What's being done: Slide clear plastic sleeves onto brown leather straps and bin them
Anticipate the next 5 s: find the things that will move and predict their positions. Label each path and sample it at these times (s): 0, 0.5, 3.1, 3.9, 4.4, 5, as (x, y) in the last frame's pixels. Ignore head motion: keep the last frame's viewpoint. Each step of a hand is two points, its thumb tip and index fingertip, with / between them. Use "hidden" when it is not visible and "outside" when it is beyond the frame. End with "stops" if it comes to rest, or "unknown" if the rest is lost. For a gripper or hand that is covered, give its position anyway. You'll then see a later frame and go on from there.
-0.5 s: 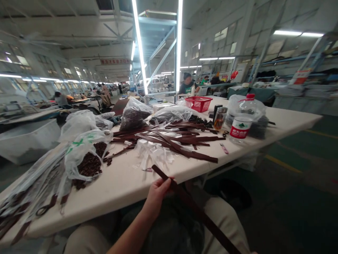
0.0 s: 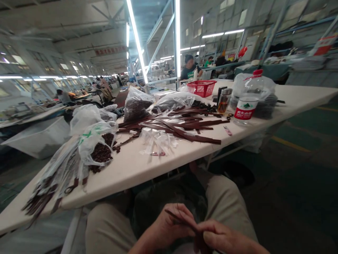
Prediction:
brown leather strap: (200, 236) (210, 220) hidden (213, 227) (213, 227) (215, 234)
small brown keeper loop: hidden hidden (103, 165) (161, 203) (163, 207) (169, 211)
left hand: (200, 237)/(200, 231) (175, 204)/(176, 212) (105, 171)/(103, 164) (160, 209)/(157, 194) (163, 213)/(160, 204) (169, 214)/(168, 205)
right hand: (200, 231)/(198, 249) (209, 223)/(215, 233) unknown

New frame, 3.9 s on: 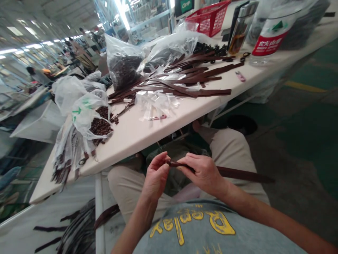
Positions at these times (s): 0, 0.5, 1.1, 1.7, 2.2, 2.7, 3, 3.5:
brown leather strap: (222, 172) (222, 171) (223, 176) (226, 180) (217, 180) (221, 188) (218, 189) (218, 182)
small brown keeper loop: (168, 161) (171, 163) (177, 165) (171, 163) (172, 165) (178, 173) (184, 178) hidden
left hand: (168, 165)/(163, 154) (171, 168)/(168, 161) (178, 168)/(175, 161) (170, 164)/(168, 160) (172, 168)/(171, 164) (177, 177)/(176, 170) (184, 183)/(184, 176) (176, 170)/(177, 161)
right hand: (179, 166)/(177, 166) (182, 167)/(180, 168) (181, 168)/(180, 170) (182, 171)/(187, 171) (185, 178)/(188, 175) (188, 180)/(193, 185) (185, 182)/(187, 186) (186, 174)/(188, 175)

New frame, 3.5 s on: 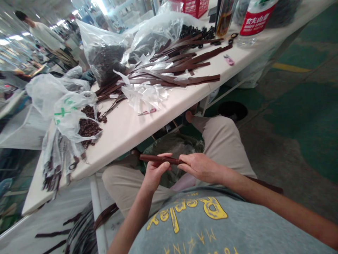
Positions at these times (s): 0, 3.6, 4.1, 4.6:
brown leather strap: (210, 169) hidden hidden (150, 147)
left hand: (169, 163)/(169, 154) (80, 120)/(90, 123) (153, 156)/(154, 154) (162, 163)/(165, 155)

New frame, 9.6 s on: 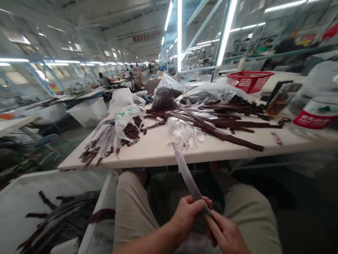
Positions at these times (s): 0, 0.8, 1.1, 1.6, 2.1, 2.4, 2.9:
brown leather strap: (207, 213) (213, 225) (209, 228) (204, 218) (206, 227) (205, 223) (223, 233)
clear plastic sleeve: (194, 189) (195, 197) (192, 203) (191, 198) (194, 206) (197, 211) (212, 223)
left hand: (203, 200)/(205, 200) (203, 206)/(206, 204) (185, 182)/(186, 183) (195, 198)/(197, 196) (193, 198)/(193, 194) (190, 192)/(190, 191) (173, 183)/(173, 182)
right hand: (204, 216)/(206, 231) (206, 221)/(203, 220) (206, 226)/(208, 242) (199, 213)/(200, 227) (203, 220)/(207, 238) (202, 221)/(207, 238) (226, 238)/outside

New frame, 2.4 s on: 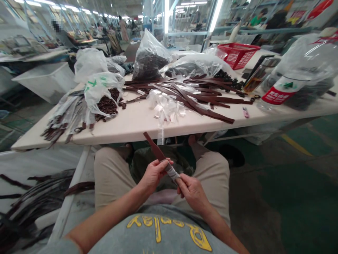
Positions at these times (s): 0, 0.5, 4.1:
brown leather strap: (178, 181) (191, 185) (185, 172)
clear plastic sleeve: (172, 173) (184, 180) hidden
left hand: (167, 159)/(168, 159) (153, 153)/(154, 152) (141, 138)/(141, 137)
right hand: (176, 179)/(179, 190) (193, 188)/(199, 200) (180, 173)/(179, 174)

